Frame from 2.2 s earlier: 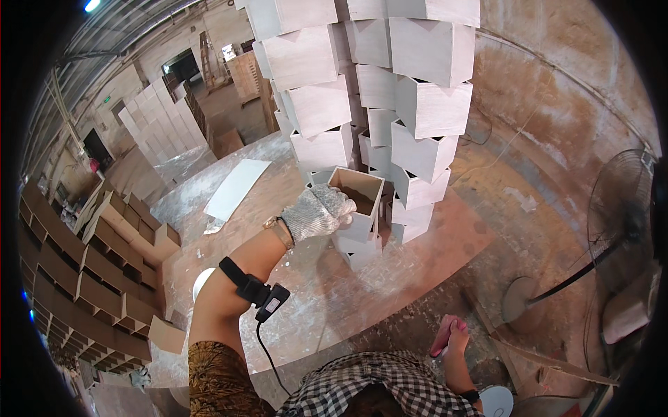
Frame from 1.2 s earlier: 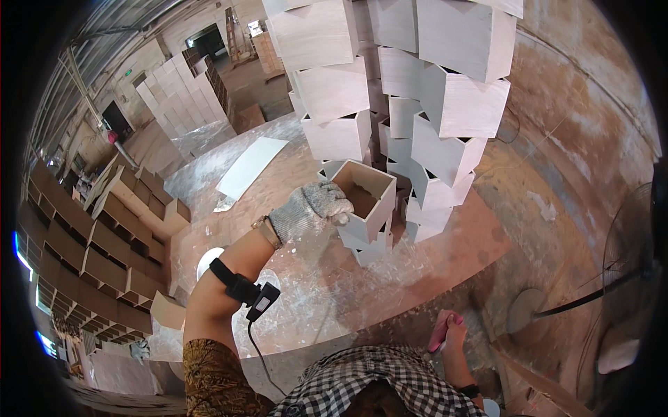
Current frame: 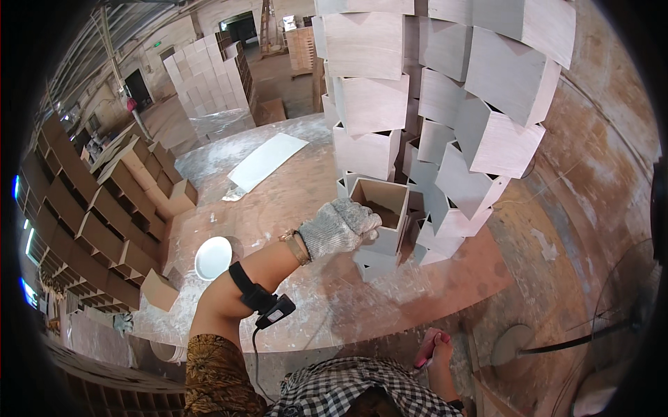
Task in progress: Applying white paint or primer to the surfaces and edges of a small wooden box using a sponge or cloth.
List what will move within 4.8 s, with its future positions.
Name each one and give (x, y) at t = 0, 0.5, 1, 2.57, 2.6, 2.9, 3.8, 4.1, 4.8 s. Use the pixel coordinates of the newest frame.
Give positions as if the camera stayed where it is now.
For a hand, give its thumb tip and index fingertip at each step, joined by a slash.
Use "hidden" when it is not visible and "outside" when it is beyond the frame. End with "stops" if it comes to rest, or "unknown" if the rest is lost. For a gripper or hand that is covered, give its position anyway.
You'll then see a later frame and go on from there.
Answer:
pink paint sponge cloth: (429, 346) (425, 345) (425, 326) (412, 304) (412, 305) (420, 311) (391, 323) (349, 324) (266, 325)
left hand: (374, 235)/(369, 228) (375, 234)/(371, 226) (371, 245)/(371, 215) (370, 243)/(374, 221) (368, 244)/(371, 225) (361, 235)/(367, 225) (264, 322)/(258, 313) (203, 324)/(198, 318) (154, 299)/(146, 294)
right hand: (438, 333)/(437, 331) (434, 331)/(433, 329) (429, 311)/(427, 306) (424, 292)/(418, 285) (425, 293)/(419, 286) (432, 301)/(426, 294) (399, 310)/(386, 310) (352, 310)/(347, 306) (265, 307)/(262, 308)

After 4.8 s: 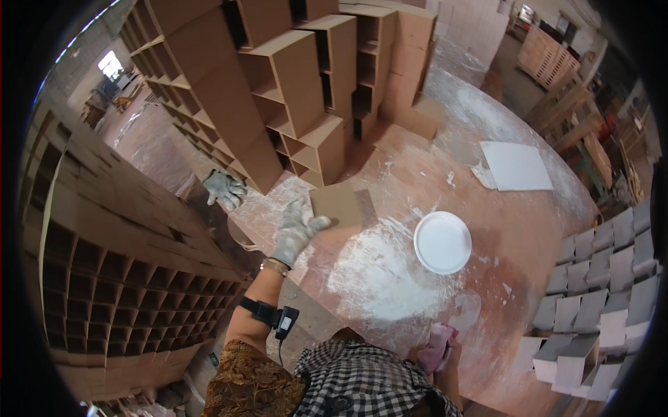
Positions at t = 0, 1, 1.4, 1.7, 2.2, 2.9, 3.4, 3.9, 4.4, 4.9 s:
small brown wooden box: (336, 211) (393, 278) (394, 281) (393, 282) (397, 284) (399, 286) (395, 281) (391, 284) (403, 285) (402, 285)
pink paint sponge cloth: (436, 347) (448, 254) (455, 256) (456, 259) (457, 297) (428, 299) (421, 286) (413, 265) (436, 268) (434, 274)
left hand: (324, 224)/(308, 201) (372, 273)/(378, 264) (363, 265)/(376, 264) (390, 260)/(399, 261) (368, 267)/(385, 269) (380, 271)/(393, 268) (373, 270)/(384, 270) (374, 270)/(387, 268) (381, 269)/(393, 267) (382, 269)/(392, 266)
right hand: (451, 333)/(443, 328) (450, 254)/(454, 253) (450, 254)/(453, 255) (456, 254)/(457, 256) (457, 285)/(456, 279) (430, 298)/(431, 289) (425, 291)/(428, 288) (416, 264)/(422, 262) (437, 269)/(439, 263) (435, 268)/(437, 267)

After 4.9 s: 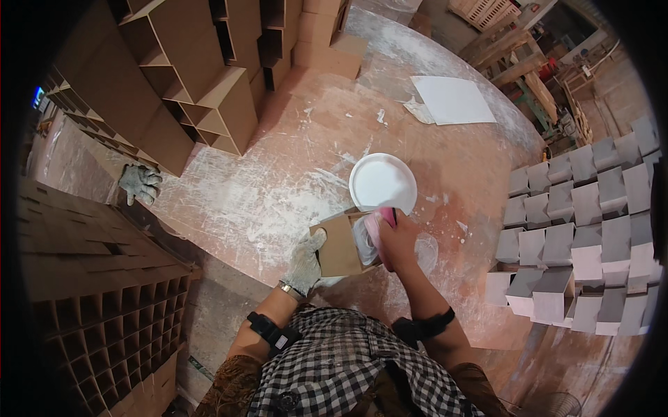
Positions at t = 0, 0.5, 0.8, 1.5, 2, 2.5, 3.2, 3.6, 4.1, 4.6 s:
pink paint sponge cloth: (381, 225) (372, 252) (376, 226) (369, 261) (364, 255) (363, 257) (388, 221) (397, 252) (396, 253) (391, 247)
right hand: (381, 219)/(383, 217) (377, 250)/(371, 240) (374, 219)/(372, 210) (371, 261)/(364, 254) (362, 257)/(367, 252) (358, 259)/(367, 252) (388, 220)/(388, 217) (389, 242)/(388, 241) (395, 239)/(395, 237) (384, 247)/(384, 246)

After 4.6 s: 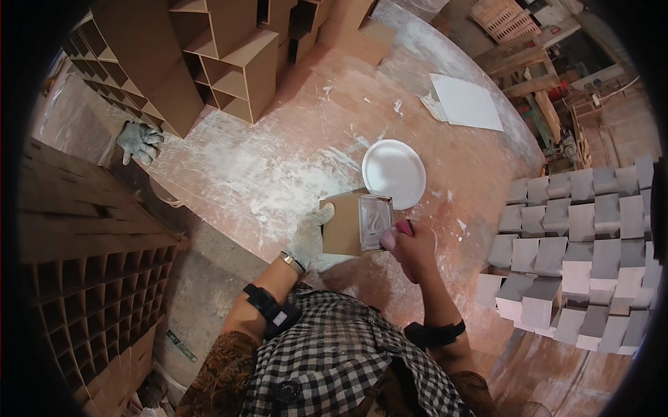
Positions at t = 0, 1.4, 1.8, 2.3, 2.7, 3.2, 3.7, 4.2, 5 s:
small brown wooden box: (356, 223) (350, 242) (348, 236) (354, 232) (350, 233) (347, 236) stops
pink paint sponge cloth: (397, 234) (378, 218) (380, 207) (395, 242) (407, 240) (361, 253) (372, 247) (400, 237) (392, 231)
left hand: (331, 207)/(344, 204) (324, 232)/(334, 224) (324, 228)/(333, 220) (327, 222)/(335, 215) (319, 222)/(330, 215) (321, 222)/(335, 218) (321, 221)/(337, 217) (319, 222)/(332, 217) (317, 223)/(330, 218)
right hand: (389, 233)/(389, 232) (379, 210)/(385, 202) (380, 210)/(384, 204) (397, 231)/(400, 228) (400, 233)/(401, 229) (367, 249)/(372, 245) (374, 251)/(381, 246) (399, 227)/(399, 220) (397, 234)/(397, 223)

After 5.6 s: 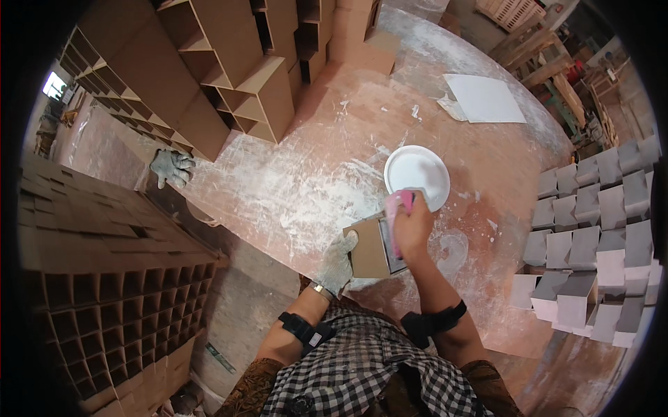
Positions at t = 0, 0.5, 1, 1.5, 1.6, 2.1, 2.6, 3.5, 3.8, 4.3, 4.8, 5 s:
pink paint sponge cloth: (398, 211) (396, 215) (396, 218) (406, 246) (380, 236) (415, 260) (429, 255) (412, 213) (425, 269) (408, 251) (424, 233) (412, 252)
right hand: (401, 203)/(406, 195) (400, 208)/(407, 200) (402, 215)/(401, 202) (405, 253)/(401, 238) (392, 245)/(384, 227) (417, 267)/(414, 252) (432, 253)/(436, 240) (419, 213)/(420, 200) (430, 267)/(429, 258) (417, 258)/(414, 250) (429, 240)/(425, 232) (424, 253)/(416, 250)

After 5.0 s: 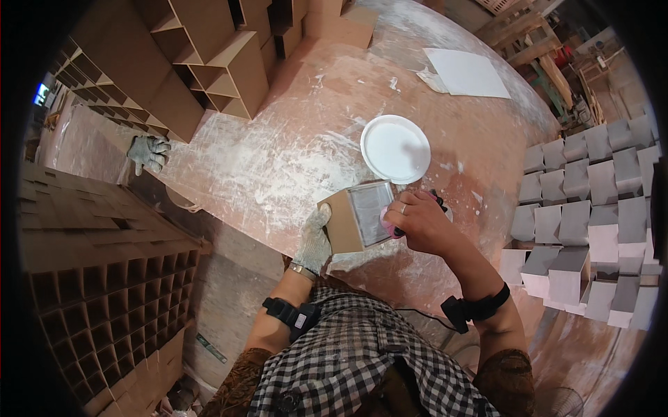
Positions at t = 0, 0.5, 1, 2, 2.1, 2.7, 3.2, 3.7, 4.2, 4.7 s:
small brown wooden box: (357, 217) (361, 217) (359, 217) (343, 221) (336, 222) (346, 227) (349, 220) (355, 210) (357, 209) (364, 204)
pink paint sponge cloth: (391, 223) (394, 231) (445, 233) (400, 233) (387, 232) (385, 246) (411, 204) (405, 171) (410, 170) (414, 173)
left hand: (326, 206)/(339, 199) (331, 204)/(344, 197) (328, 203)/(338, 197) (345, 242)/(344, 221) (338, 257)/(342, 228) (348, 252)/(354, 233) (351, 243)/(356, 228) (355, 231)/(360, 217) (357, 227)/(360, 215) (356, 223)/(359, 211)
right hand: (404, 224)/(396, 221) (399, 234)/(393, 223) (459, 215)/(449, 208) (400, 220)/(399, 211) (385, 223)/(387, 211) (386, 238)/(385, 223) (409, 187)/(411, 183) (406, 165)/(412, 162) (411, 159)/(415, 158) (418, 176)/(419, 167)

